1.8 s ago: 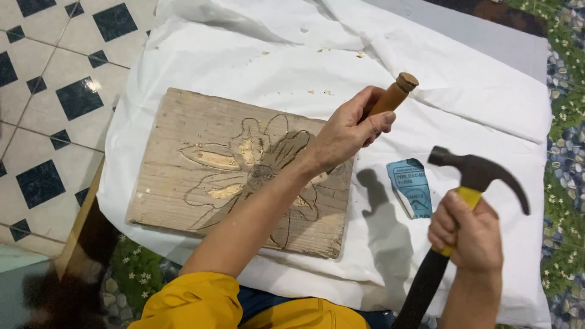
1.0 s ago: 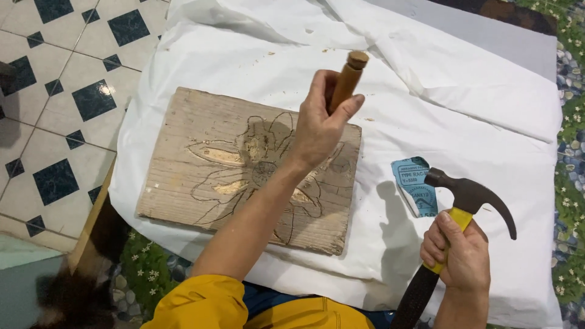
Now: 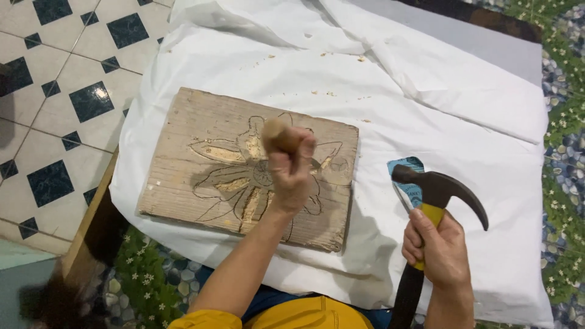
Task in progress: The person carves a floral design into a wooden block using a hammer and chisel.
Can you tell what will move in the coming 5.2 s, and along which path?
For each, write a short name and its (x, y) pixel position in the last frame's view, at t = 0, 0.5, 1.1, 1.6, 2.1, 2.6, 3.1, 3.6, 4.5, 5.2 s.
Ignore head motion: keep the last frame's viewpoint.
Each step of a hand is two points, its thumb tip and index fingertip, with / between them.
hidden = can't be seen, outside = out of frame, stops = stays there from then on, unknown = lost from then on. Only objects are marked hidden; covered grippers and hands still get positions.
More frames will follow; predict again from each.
claw hammer with yellow and black handle: (431, 215) (425, 218) (422, 220) (387, 159) (335, 133) (403, 186) (417, 195) (395, 155) (347, 157) (371, 153)
chisel with wooden handle: (287, 141) (269, 149) (273, 147) (290, 146) (269, 142) (279, 138) (310, 143) (283, 138) (287, 145) (283, 143)
left hand: (311, 137)/(306, 139) (258, 133)/(268, 140) (283, 139)/(280, 135) (315, 140)/(308, 142) (266, 127)/(265, 132) (293, 126)/(293, 128) (339, 144)/(331, 144) (303, 134)/(299, 130) (305, 147)/(303, 138) (307, 146)/(300, 138)
right hand: (417, 211)/(413, 215) (411, 213)/(405, 214) (408, 215)/(404, 216) (361, 172)/(366, 178) (319, 154)/(322, 148) (386, 184)/(385, 199) (402, 190)/(400, 203) (371, 173)/(374, 159) (331, 177)/(328, 159) (346, 169)/(351, 168)

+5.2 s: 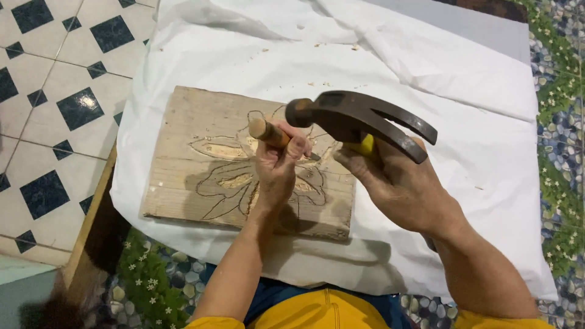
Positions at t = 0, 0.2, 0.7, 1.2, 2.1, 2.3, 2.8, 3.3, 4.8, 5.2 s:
claw hammer with yellow and black handle: (366, 143) (373, 148) (368, 152) (447, 191) (486, 197) (497, 190) (492, 197) (498, 201) (526, 224) (494, 216)
chisel with wooden handle: (280, 140) (282, 148) (293, 147) (347, 129) (392, 148) (393, 150) (394, 159) (395, 159) (400, 159) (396, 164)
left hand: (303, 141)/(296, 134) (308, 148)/(301, 143) (318, 149)/(313, 154) (362, 147)/(351, 118) (426, 151)/(419, 135) (425, 153)/(419, 136) (416, 152)/(427, 144) (425, 162)/(428, 147) (423, 161)/(424, 150) (412, 166)/(416, 158)
right hand: (343, 160)/(347, 159) (357, 158)/(355, 157) (344, 168)/(344, 156) (428, 188)/(425, 185) (474, 193)/(464, 195) (481, 187)/(469, 188) (479, 190)/(468, 192) (486, 197)/(473, 200) (502, 215)/(491, 218) (480, 213)/(472, 218)

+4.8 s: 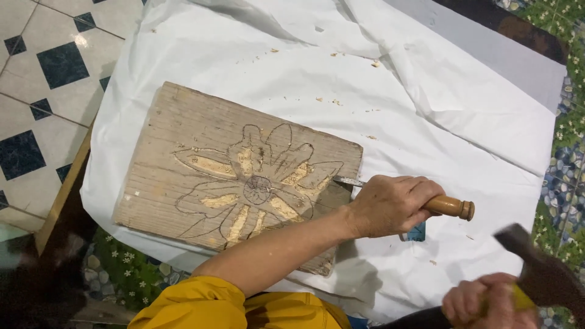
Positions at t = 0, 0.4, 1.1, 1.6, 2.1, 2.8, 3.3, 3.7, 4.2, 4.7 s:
claw hammer with yellow and black handle: (519, 296) (487, 277) (455, 266) (481, 270) (468, 257) (456, 264) (474, 270) (479, 270) (486, 273) (486, 273)
chisel with wooden handle: (407, 196) (400, 194) (385, 185) (399, 188) (388, 184) (395, 183) (406, 186) (414, 177) (412, 167) (412, 165)
left hand: (432, 206)/(437, 195) (418, 201)/(425, 195) (410, 191)/(409, 192) (419, 198)/(424, 194) (410, 193)/(410, 191) (421, 183)/(418, 187) (427, 192)/(437, 186) (440, 188)/(448, 172) (446, 178)/(445, 160) (447, 175)/(446, 157)
right hand: (496, 276)/(484, 278) (474, 268)/(464, 272) (444, 256)/(442, 272) (468, 259)/(459, 269) (455, 250)/(451, 265) (446, 254)/(437, 263) (462, 259)/(452, 265) (466, 258)/(456, 263) (471, 258)/(461, 265) (470, 258)/(459, 268)

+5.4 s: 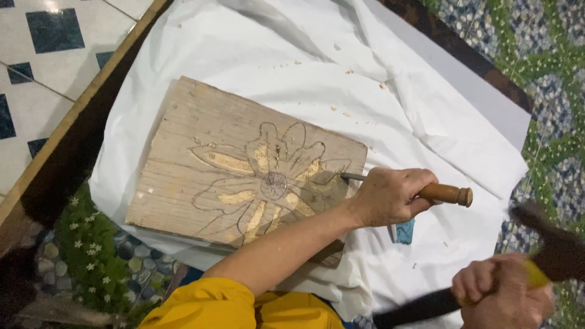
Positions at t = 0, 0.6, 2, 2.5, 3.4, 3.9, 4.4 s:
claw hammer with yellow and black handle: (528, 274) (478, 275) (463, 273) (464, 274) (480, 261) (462, 254) (472, 267)
chisel with wooden handle: (409, 187) (405, 192) (400, 194) (406, 191) (401, 184) (392, 188) (406, 192)
left hand: (433, 199)/(430, 193) (424, 197)/(426, 193) (422, 199)/(420, 200) (434, 200)/(426, 195) (421, 193)/(418, 191) (412, 183)/(407, 191) (431, 192)/(423, 197)
right hand: (507, 252)/(491, 272) (468, 261)/(456, 275) (454, 262)/(447, 273) (454, 261)/(445, 271) (466, 250)/(458, 262) (452, 242)/(444, 255) (462, 256)/(452, 263)

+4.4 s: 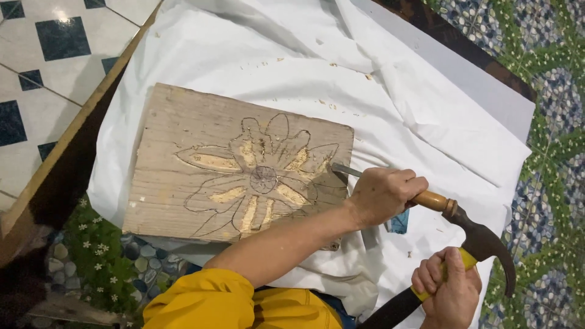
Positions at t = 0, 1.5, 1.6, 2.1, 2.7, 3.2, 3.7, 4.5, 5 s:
claw hammer with yellow and black handle: (464, 260) (484, 252) (477, 253) (456, 242) (457, 242) (457, 249) (468, 253) (470, 250) (504, 258)
chisel with wooden handle: (395, 188) (391, 182) (391, 182) (382, 183) (382, 180) (387, 181) (391, 176) (394, 170) (394, 172)
left hand: (419, 187)/(411, 191) (414, 179)/(407, 189) (414, 181)/(409, 188) (397, 179)/(396, 187) (396, 176)/(394, 186) (404, 181)/(401, 189) (418, 176)/(410, 182) (419, 177)/(413, 174) (422, 184)/(420, 179)
right hand: (454, 249)/(445, 256) (472, 240)/(461, 262) (466, 240)/(457, 258) (446, 232)/(440, 241) (449, 232)/(441, 245) (449, 239)/(441, 251) (456, 240)/(450, 251) (458, 238)/(447, 250) (486, 238)/(475, 256)

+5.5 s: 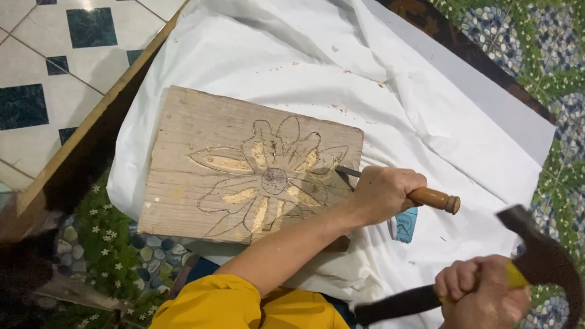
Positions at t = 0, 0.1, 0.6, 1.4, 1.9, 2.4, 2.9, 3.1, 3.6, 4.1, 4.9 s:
claw hammer with yellow and black handle: (512, 274) (493, 272) (468, 268) (469, 270) (479, 272) (464, 264) (451, 259) (447, 261) (464, 270) (465, 262) (464, 267)
chisel with wooden handle: (399, 187) (399, 189) (391, 189) (397, 192) (398, 187) (390, 187) (384, 188) (388, 185) (394, 187) stops
left hand: (426, 197)/(419, 202) (427, 196)/(416, 202) (406, 187)/(406, 195) (415, 189)/(410, 198) (427, 189)/(415, 195) (405, 186)/(404, 195) (397, 183)/(398, 193) (400, 183)/(401, 193) (407, 183)/(410, 193) stops
right hand: (484, 254)/(479, 270) (475, 256)/(477, 271) (458, 257)/(449, 271) (458, 259)/(450, 268) (465, 258)/(457, 271) (454, 253)/(447, 266) (441, 249)/(434, 258) (440, 250)/(432, 260) (455, 258)/(449, 266) stops

